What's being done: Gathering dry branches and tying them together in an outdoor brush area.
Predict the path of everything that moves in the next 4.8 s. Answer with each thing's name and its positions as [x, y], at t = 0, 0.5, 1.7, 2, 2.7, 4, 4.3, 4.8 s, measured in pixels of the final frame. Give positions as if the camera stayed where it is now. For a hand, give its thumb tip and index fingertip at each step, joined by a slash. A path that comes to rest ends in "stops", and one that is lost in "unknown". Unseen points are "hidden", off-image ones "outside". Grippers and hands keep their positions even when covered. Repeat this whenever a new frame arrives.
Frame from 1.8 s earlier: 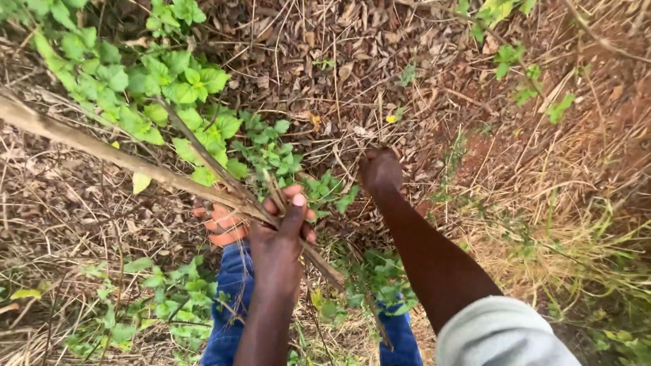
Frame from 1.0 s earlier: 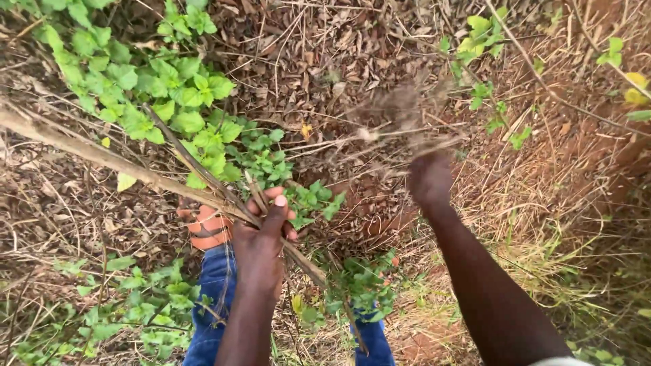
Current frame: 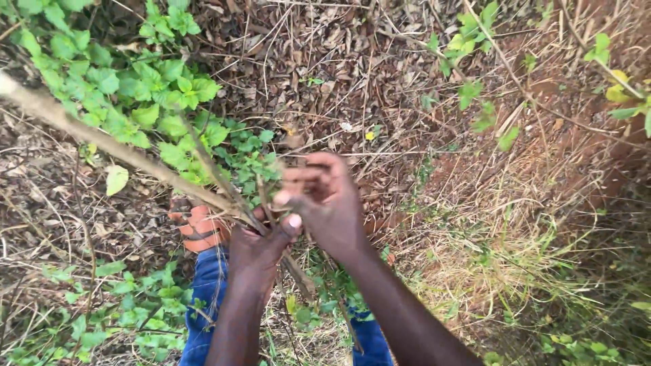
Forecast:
bundle of dry sticks: [198, 183] [195, 200] [175, 184] [177, 189] [142, 197] [167, 211] [195, 198] [189, 197]
thin branching twig: [280, 178] [228, 158] [232, 157] [227, 156] hidden hidden hidden hidden
thin straight stick: [366, 154] [366, 154] [387, 146] [424, 163] hidden hidden hidden hidden
long slender dry branch: hidden hidden hidden hidden [353, 126] [516, 100] [272, 143] [167, 139]
left hand: [294, 218]/[286, 206] [265, 211]/[262, 205] [268, 207]/[265, 201] [264, 208]/[264, 202] [228, 201]/[214, 193] [244, 203]/[225, 198] [290, 211]/[265, 194] [272, 208]/[260, 200]
right hand: [291, 191]/[304, 163] [401, 167]/[391, 168] [409, 142]/[400, 145] [501, 146]/[481, 145] [364, 116]/[357, 127] [610, 179]/[585, 139] [373, 170]/[354, 153] [329, 230]/[309, 244]

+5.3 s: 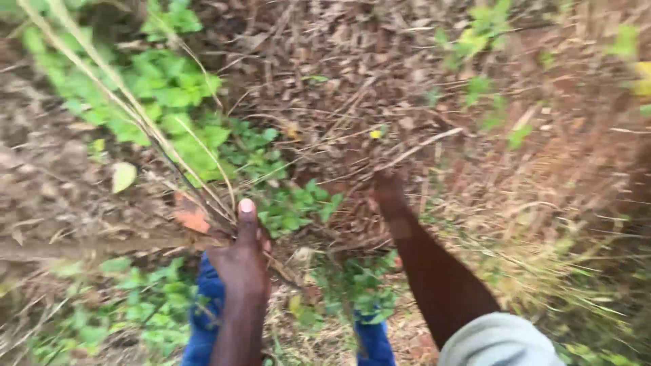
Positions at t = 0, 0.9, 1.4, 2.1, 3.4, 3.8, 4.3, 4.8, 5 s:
bundle of dry sticks: [173, 193] [107, 181] [91, 233] [73, 162] outside outside outside outside outside
short crooked pale stick: [417, 148] [406, 137] hidden hidden hidden hidden hidden hidden hidden
left hand: [251, 204]/[242, 205] [227, 212]/[205, 217] [200, 215]/[190, 214] [157, 200]/[133, 203] outside outside outside outside outside
right hand: [388, 172]/[378, 174] [368, 184]/[370, 177] [327, 177]/[320, 177] [201, 65]/[202, 74] outside outside outside unknown

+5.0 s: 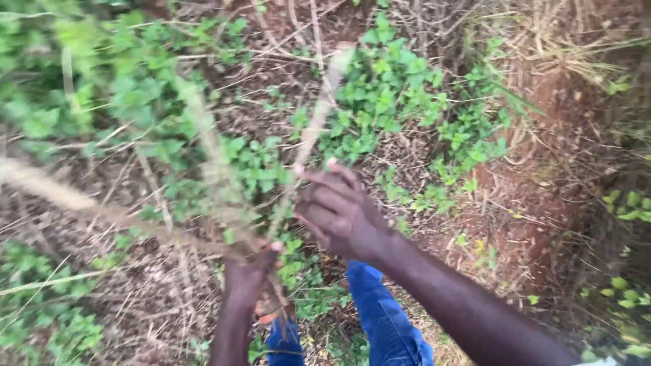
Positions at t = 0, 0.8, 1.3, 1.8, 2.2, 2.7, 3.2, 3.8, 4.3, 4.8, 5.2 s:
bundle of dry sticks: [209, 203] [208, 194] [219, 194] [201, 182] [219, 178] [261, 164] [228, 188] [213, 193] [178, 221] [166, 229] [127, 217]
short crooked pale stick: [288, 139] [239, 101] [247, 111] [225, 111] [224, 102] [275, 108] [221, 129] hidden hidden hidden hidden
long pale stick: [310, 137] [254, 101] [259, 104] [233, 88] [265, 89] [230, 80] hidden hidden hidden hidden hidden
slightly bent pale stick: hidden hidden [373, 137] [364, 120] [351, 129] [315, 88] [265, 95] [201, 98] [115, 184] [74, 215] [5, 201]
thin whitish twig: [329, 57] [329, 57] [329, 57] [329, 57] [329, 57] [329, 57] [322, 35] [250, 102] hidden hidden hidden
left hand: [278, 249]/[266, 245] [311, 178]/[302, 177] [307, 175]/[299, 174] [292, 183]/[282, 179] [281, 186]/[277, 181] [300, 197]/[298, 188] [290, 192]/[270, 193] [276, 198]/[264, 189] [229, 251]/[224, 255] [202, 263]/[218, 247] [139, 287]/[154, 255]
right hand: [306, 221]/[302, 210] [371, 160]/[369, 154] [369, 165]/[370, 155] [381, 145]/[391, 126] [386, 147]/[386, 148] [313, 164]/[304, 165] [319, 97]/[333, 90] [298, 178]/[294, 177] [236, 285]/[219, 257] [219, 326]/[196, 262] [186, 321]/[162, 271]

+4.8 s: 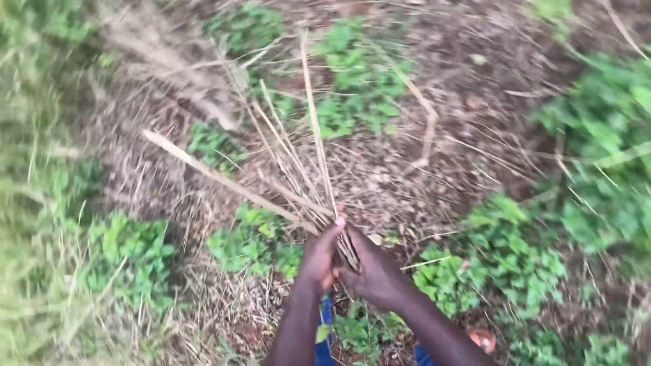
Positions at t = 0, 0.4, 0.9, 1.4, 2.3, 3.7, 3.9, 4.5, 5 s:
bundle of dry sticks: [290, 178] [282, 150] [374, 104] [372, 98] outside outside outside hidden hidden
slightly bent pale stick: [315, 127] [309, 92] [418, 61] [428, 53] [339, 57] hidden hidden hidden hidden
left hand: [342, 221]/[344, 218] [312, 205]/[313, 190] [277, 239]/[277, 225] [275, 235]/[278, 222] [236, 230]/[231, 207] [81, 275]/[98, 240] [160, 243]/[169, 216] [417, 178]/[401, 166] [573, 188]/[552, 178]
right hand: [339, 275]/[345, 217] [322, 254]/[330, 205] [357, 213]/[380, 175] [361, 189]/[384, 163] [308, 167]/[328, 134] [329, 152]/[300, 143] [405, 174]/[368, 173] [546, 207]/[513, 202] [640, 247]/[620, 239]

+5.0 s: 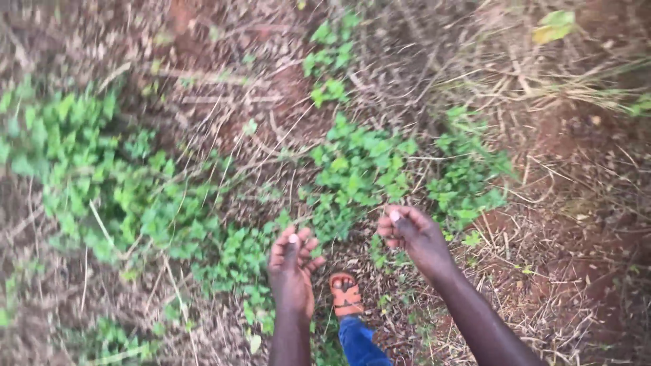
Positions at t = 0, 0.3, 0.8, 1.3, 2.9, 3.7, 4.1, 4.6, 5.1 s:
forked dry stick: hidden hidden [328, 50] outside outside hidden hidden hidden hidden
left hand: [293, 238]/[291, 227] [311, 197]/[308, 187] [293, 228]/[292, 222] [274, 106]/[276, 107] outside outside outside unknown
right hand: [397, 217]/[387, 215] [429, 224]/[419, 231] [401, 253]/[392, 253] [359, 1]/[361, 7] outside outside outside outside [603, 326]/[578, 331]

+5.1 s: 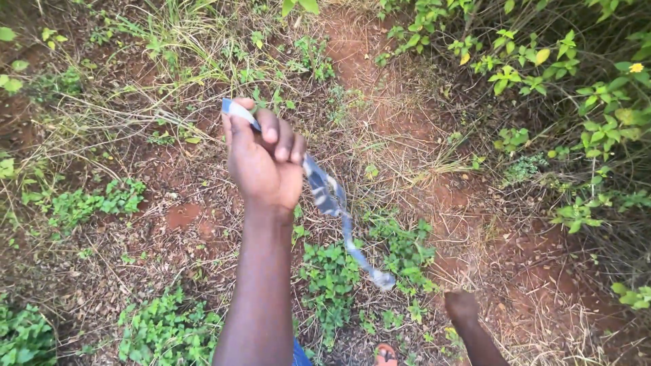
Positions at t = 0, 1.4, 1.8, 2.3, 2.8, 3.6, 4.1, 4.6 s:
blue and white cloth strip: [323, 188] [388, 215] [420, 223] [460, 226] [460, 235] [439, 245] [336, 289] [312, 318]
forked dry stick: hidden [379, 133] [446, 121] [534, 127] [514, 142] [480, 145] [306, 182] [370, 183]
left hand: [242, 113]/[262, 109] [379, 205]/[384, 197] [390, 248]/[381, 207] [425, 253]/[422, 244] [419, 220]/[437, 193] [366, 225]/[410, 208] [277, 292]/[307, 264] [265, 328]/[278, 299]
right hand: [444, 288]/[443, 298] [388, 226]/[390, 212] [427, 213]/[428, 196] [514, 215]/[503, 202] [509, 224]/[499, 212] [474, 233]/[474, 214] [338, 286]/[331, 260] [384, 249]/[379, 252]

